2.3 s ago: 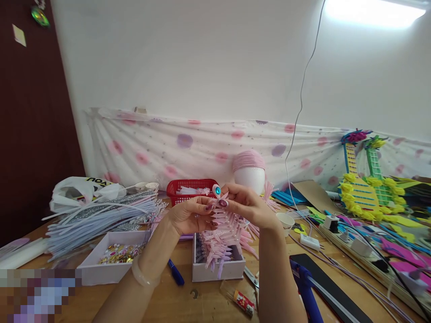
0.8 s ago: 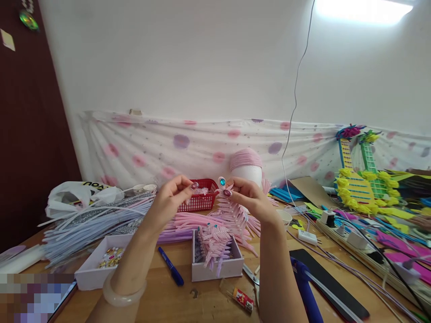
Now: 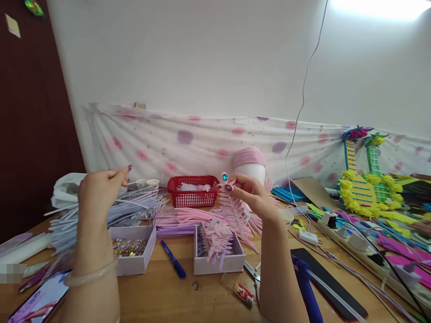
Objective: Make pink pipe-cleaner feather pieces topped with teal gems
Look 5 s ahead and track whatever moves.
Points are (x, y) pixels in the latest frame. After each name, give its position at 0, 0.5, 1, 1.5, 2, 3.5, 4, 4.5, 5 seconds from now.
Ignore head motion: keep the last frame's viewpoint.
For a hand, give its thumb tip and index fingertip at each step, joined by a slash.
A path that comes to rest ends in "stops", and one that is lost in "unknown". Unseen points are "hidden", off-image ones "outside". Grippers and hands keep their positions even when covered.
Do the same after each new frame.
pink pipe-cleaner feather with teal gem: (234, 205) (226, 206) (237, 203) (234, 205) (228, 217) (236, 215) (238, 210) stops
right hand: (227, 187)/(227, 189) (221, 189)/(221, 191) (229, 185)/(227, 187) (225, 189)/(224, 192) (220, 200)/(221, 200) (229, 199)/(229, 198) (235, 191)/(233, 194) (232, 191)/(234, 196) (229, 192)/(228, 195)

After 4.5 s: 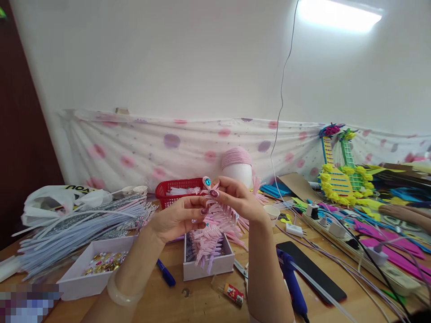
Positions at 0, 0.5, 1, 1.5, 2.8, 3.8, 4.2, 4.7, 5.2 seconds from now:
pink pipe-cleaner feather with teal gem: (220, 213) (218, 212) (217, 212) (216, 213) (215, 204) (215, 205) (213, 201) (213, 200) (213, 197)
left hand: (206, 213)/(208, 205) (204, 214)/(204, 210) (204, 211)/(205, 209) (203, 210)/(203, 212) (205, 208)/(206, 201) (206, 210)/(206, 211) (202, 204)/(205, 203) (200, 201)/(199, 206) (201, 197)/(200, 200)
right hand: (211, 192)/(214, 197) (207, 193)/(209, 196) (208, 191)/(210, 196) (208, 193)/(210, 196) (205, 186)/(205, 188) (203, 187)/(205, 189) (210, 192)/(204, 183) (213, 193)/(207, 180) (211, 191)/(208, 178)

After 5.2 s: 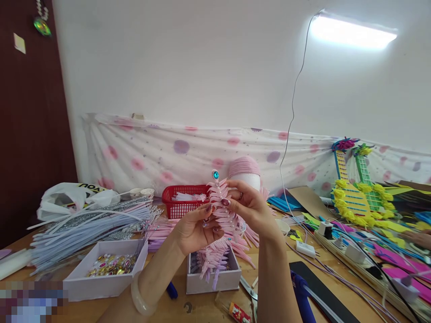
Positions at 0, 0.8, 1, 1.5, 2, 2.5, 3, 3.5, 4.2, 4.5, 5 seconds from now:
left hand: (212, 207)/(210, 210) (213, 206)/(214, 207) (213, 208)/(213, 212) (215, 207)/(210, 212) (215, 207)/(212, 213) (216, 205)/(207, 208) (218, 207)/(209, 208) (220, 205)/(214, 210) (224, 210)/(216, 213) (219, 217)/(213, 222) (223, 217)/(215, 218)

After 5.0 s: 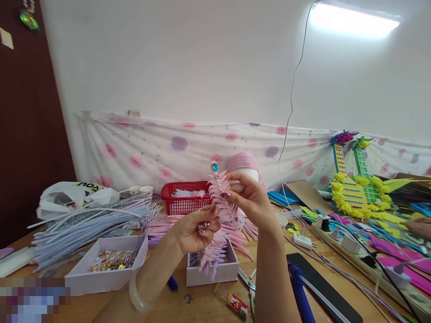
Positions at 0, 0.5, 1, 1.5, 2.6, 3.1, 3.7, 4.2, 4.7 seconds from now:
left hand: (219, 211)/(212, 212) (214, 208)/(215, 209) (216, 220)/(217, 218) (219, 216)/(217, 215) (221, 213)/(220, 217) (218, 214)/(216, 208) (222, 214)/(215, 212) (222, 217)/(218, 221) (220, 216)/(218, 225)

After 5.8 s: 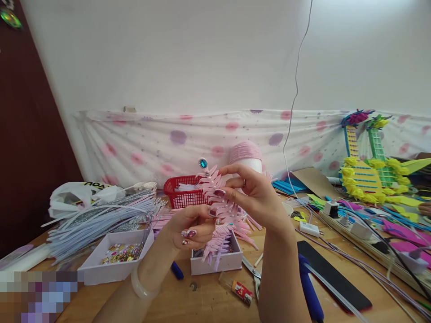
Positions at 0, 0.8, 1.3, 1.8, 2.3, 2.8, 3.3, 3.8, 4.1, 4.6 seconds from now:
pink pipe-cleaner feather with teal gem: (217, 196) (210, 174) (205, 170) (203, 173) (202, 173) (206, 171) (208, 170) (211, 169) (211, 169) (202, 174)
left hand: (215, 216)/(207, 226) (204, 195)/(198, 197) (195, 190)/(197, 196) (202, 194)/(200, 193) (201, 194)/(202, 208) (206, 192)/(207, 201) (201, 188)/(205, 197) (201, 185)/(208, 198) (203, 185)/(207, 193) (196, 176)/(199, 187)
right hand: (217, 189)/(217, 177) (210, 177)/(217, 169) (206, 174)/(213, 168) (203, 177)/(212, 169) (202, 180)/(211, 169) (207, 177)/(214, 167) (207, 175)/(216, 168) (212, 173)/(220, 166) (210, 174)/(220, 166) (202, 180)/(207, 180)

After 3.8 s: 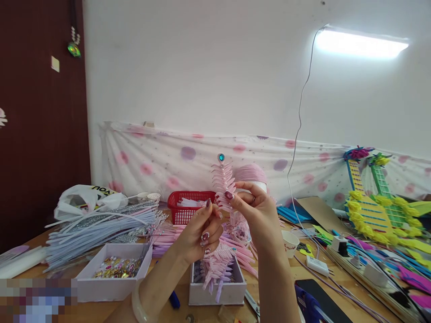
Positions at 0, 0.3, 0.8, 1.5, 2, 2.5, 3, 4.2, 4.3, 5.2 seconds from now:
pink pipe-cleaner feather with teal gem: (225, 190) (225, 190) (215, 193) (212, 211) (206, 212) (204, 215) (196, 219) (194, 230) (198, 229) (190, 237)
left hand: (214, 204)/(220, 218) (217, 205)/(218, 212) (210, 195)/(210, 205) (204, 194)/(205, 203) (205, 193)/(206, 194) (204, 202)/(207, 205) (202, 202)/(202, 207) (203, 216)/(200, 214) (203, 213)/(200, 213) (202, 223)/(200, 222)
right hand: (227, 194)/(233, 187) (225, 195)/(232, 187) (216, 199)/(218, 199) (210, 195)/(212, 201) (208, 197)/(207, 203) (211, 207)/(210, 216) (211, 212)/(212, 215) (200, 203)/(204, 212) (202, 202)/(205, 211) (202, 218)/(206, 217)

